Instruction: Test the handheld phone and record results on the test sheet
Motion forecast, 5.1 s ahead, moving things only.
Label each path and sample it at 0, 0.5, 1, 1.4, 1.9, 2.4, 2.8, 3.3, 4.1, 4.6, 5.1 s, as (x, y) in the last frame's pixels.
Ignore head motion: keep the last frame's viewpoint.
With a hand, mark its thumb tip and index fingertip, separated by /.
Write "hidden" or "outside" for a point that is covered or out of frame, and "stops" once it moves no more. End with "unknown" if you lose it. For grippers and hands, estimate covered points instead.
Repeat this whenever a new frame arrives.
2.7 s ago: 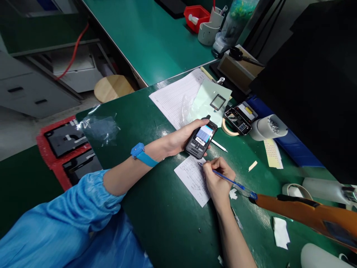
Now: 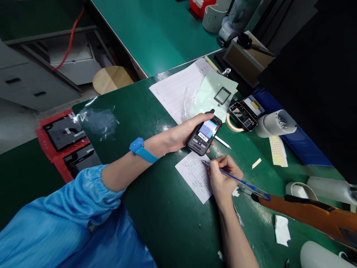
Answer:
right hand: (213, 160)/(222, 172) (222, 148)/(222, 165) (212, 156)/(218, 169) (211, 156)/(219, 170) (211, 158)/(218, 171) (212, 157)/(218, 171) (210, 157)/(218, 171) (211, 156)/(218, 171) (212, 157)/(218, 171) (212, 158)/(218, 171) (211, 160)/(218, 171)

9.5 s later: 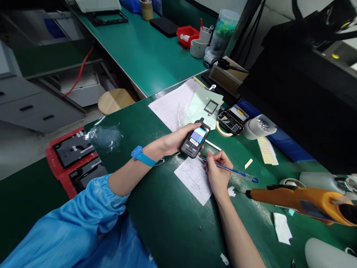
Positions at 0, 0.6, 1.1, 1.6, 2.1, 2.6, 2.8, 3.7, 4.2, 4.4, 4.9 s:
blue ballpoint pen: (229, 169) (230, 170) (229, 170) (227, 170) (226, 171) (225, 170) (223, 170) stops
right hand: (207, 148)/(213, 163) (211, 147)/(214, 163) (211, 147)/(213, 162) (207, 148)/(212, 163) (208, 155)/(213, 166) (204, 154)/(210, 165) (202, 153)/(207, 165) (199, 152)/(205, 165) stops

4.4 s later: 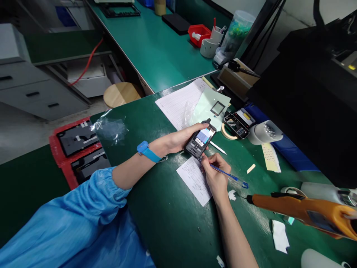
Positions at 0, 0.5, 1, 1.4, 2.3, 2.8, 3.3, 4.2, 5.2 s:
black handheld phone with antenna: (201, 140) (201, 140) (201, 140) (200, 140) (201, 139) (200, 132) (198, 128) (213, 149) (224, 222)
blue ballpoint pen: (223, 172) (224, 172) (224, 173) (224, 172) (234, 179) (225, 177) (224, 180) (212, 184) (220, 181)
left hand: (213, 125)/(212, 138) (213, 125)/(211, 138) (211, 125)/(211, 137) (212, 125)/(211, 138) (210, 123)/(212, 136) (205, 114)/(212, 128) (199, 105)/(212, 117) (221, 152)/(224, 141) (223, 257)/(240, 213)
right hand: (201, 153)/(208, 167) (202, 154)/(209, 167) (203, 155)/(210, 167) (204, 154)/(211, 167) (221, 151)/(216, 166) (221, 153)/(217, 155) (215, 162)/(215, 161) (222, 182)/(214, 167) (225, 232)/(234, 209)

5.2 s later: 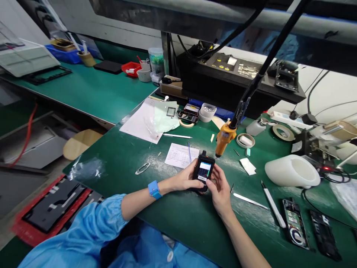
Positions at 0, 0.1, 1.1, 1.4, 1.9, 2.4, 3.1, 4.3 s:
black handheld phone with antenna: (203, 173) (203, 172) (161, 134) stops
blue ballpoint pen: (190, 152) (190, 152) (186, 157) (195, 137) (190, 141) stops
left hand: (206, 187)/(211, 162) (206, 186)/(210, 162) (154, 120)/(170, 127) stops
right hand: (205, 177)/(208, 163) (205, 176)/(208, 163) (184, 148)/(182, 149) (176, 132)/(184, 140) (174, 136)/(183, 141) (175, 141)/(184, 145) stops

